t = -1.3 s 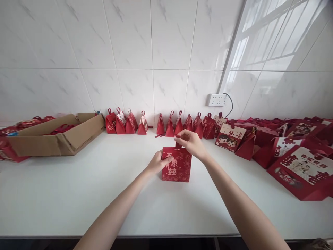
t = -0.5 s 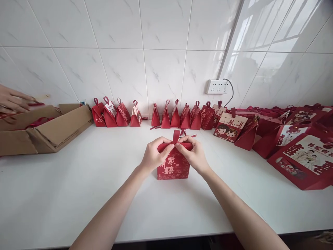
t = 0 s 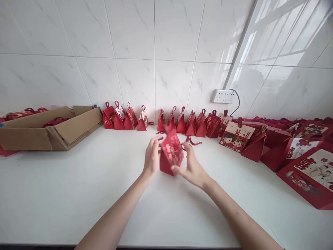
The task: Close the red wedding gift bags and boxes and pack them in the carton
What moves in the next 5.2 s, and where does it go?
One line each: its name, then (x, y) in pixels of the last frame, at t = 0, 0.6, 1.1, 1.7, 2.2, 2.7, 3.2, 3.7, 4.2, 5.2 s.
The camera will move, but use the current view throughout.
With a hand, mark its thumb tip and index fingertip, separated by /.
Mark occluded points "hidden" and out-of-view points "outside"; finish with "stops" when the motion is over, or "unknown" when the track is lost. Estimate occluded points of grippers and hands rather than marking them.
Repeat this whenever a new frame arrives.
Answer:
red floral gift bag with gold characters: (171, 153) (180, 158) (176, 151) (176, 150) (181, 152) (187, 154) (185, 158) (188, 163) (189, 155) (196, 158)
left hand: (159, 140)/(166, 140) (175, 152)/(175, 151) (168, 150)/(176, 157) (166, 148)/(173, 151) (166, 150)/(170, 155) (182, 162)/(192, 166) (184, 166)/(194, 173) (180, 161)/(195, 178) (181, 156)/(185, 154) (177, 165)/(177, 149)
right hand: (173, 164)/(181, 144) (189, 153)/(187, 150) (189, 146)/(185, 148) (189, 147)/(186, 151) (190, 151)/(187, 152) (206, 136)/(204, 152) (208, 137)/(207, 153) (208, 139)/(200, 150) (205, 138)/(193, 142) (212, 165)/(213, 161)

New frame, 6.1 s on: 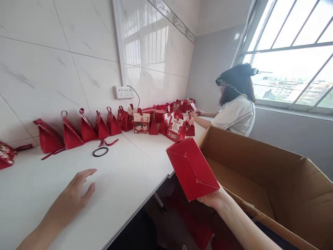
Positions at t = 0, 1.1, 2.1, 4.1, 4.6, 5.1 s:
red floral gift bag with gold characters: (191, 169) (213, 142) (196, 143) hidden hidden hidden
red window gift bag with white couple picture: (176, 129) (176, 129) (176, 129) (101, 183) (97, 181) (104, 183)
left hand: (94, 181)/(96, 172) (194, 174)/(194, 167) (197, 179)/(193, 171) (68, 173)/(67, 174) (75, 171)/(72, 174) (83, 172)/(80, 174)
right hand: (191, 167)/(193, 171) (216, 146)/(217, 147) unknown

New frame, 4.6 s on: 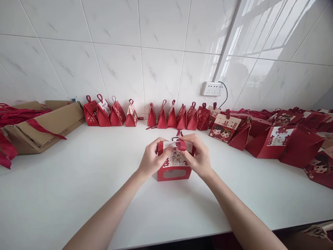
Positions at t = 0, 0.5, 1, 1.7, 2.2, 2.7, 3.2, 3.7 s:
red window gift bag with white couple picture: (174, 162) (180, 168) (174, 171) (175, 170) (178, 173) (171, 152) (182, 169) (179, 183)
left hand: (173, 148)/(169, 149) (179, 153)/(176, 152) (174, 149)/(175, 152) (176, 150)/(176, 152) (176, 149)/(175, 153) (164, 141)/(171, 138) (162, 135)/(162, 133) (162, 136)/(158, 130)
right hand: (181, 146)/(180, 142) (182, 139)/(186, 149) (180, 147)/(178, 143) (180, 149)/(181, 148) (186, 139)/(183, 142) (172, 150)/(169, 146) (179, 152)/(180, 155) (175, 157)/(176, 163)

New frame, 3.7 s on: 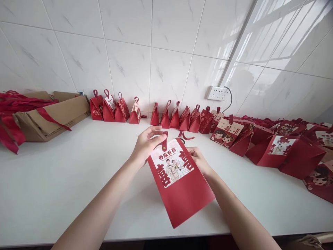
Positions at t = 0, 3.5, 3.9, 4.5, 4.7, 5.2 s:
red window gift bag with white couple picture: (180, 181) hidden outside hidden hidden hidden

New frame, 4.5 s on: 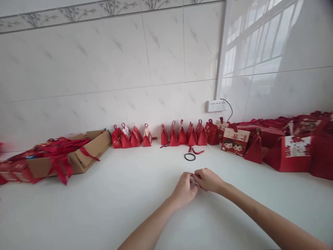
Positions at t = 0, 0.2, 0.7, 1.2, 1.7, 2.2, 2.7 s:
red window gift bag with white couple picture: (125, 138) (125, 138) (125, 138) (127, 134) (125, 133) (175, 159) (176, 162)
left hand: (193, 186)/(195, 179) (156, 177)/(158, 171) (126, 148)/(122, 148) (128, 140)/(125, 139) (121, 141)/(120, 142) (171, 163)/(171, 159) (166, 173)/(168, 156)
right hand: (194, 178)/(201, 185) (179, 171)/(180, 179) (175, 172)/(178, 179) (175, 171)/(181, 174) (174, 169)/(180, 173) (183, 158)/(183, 155) (186, 154)/(180, 158)

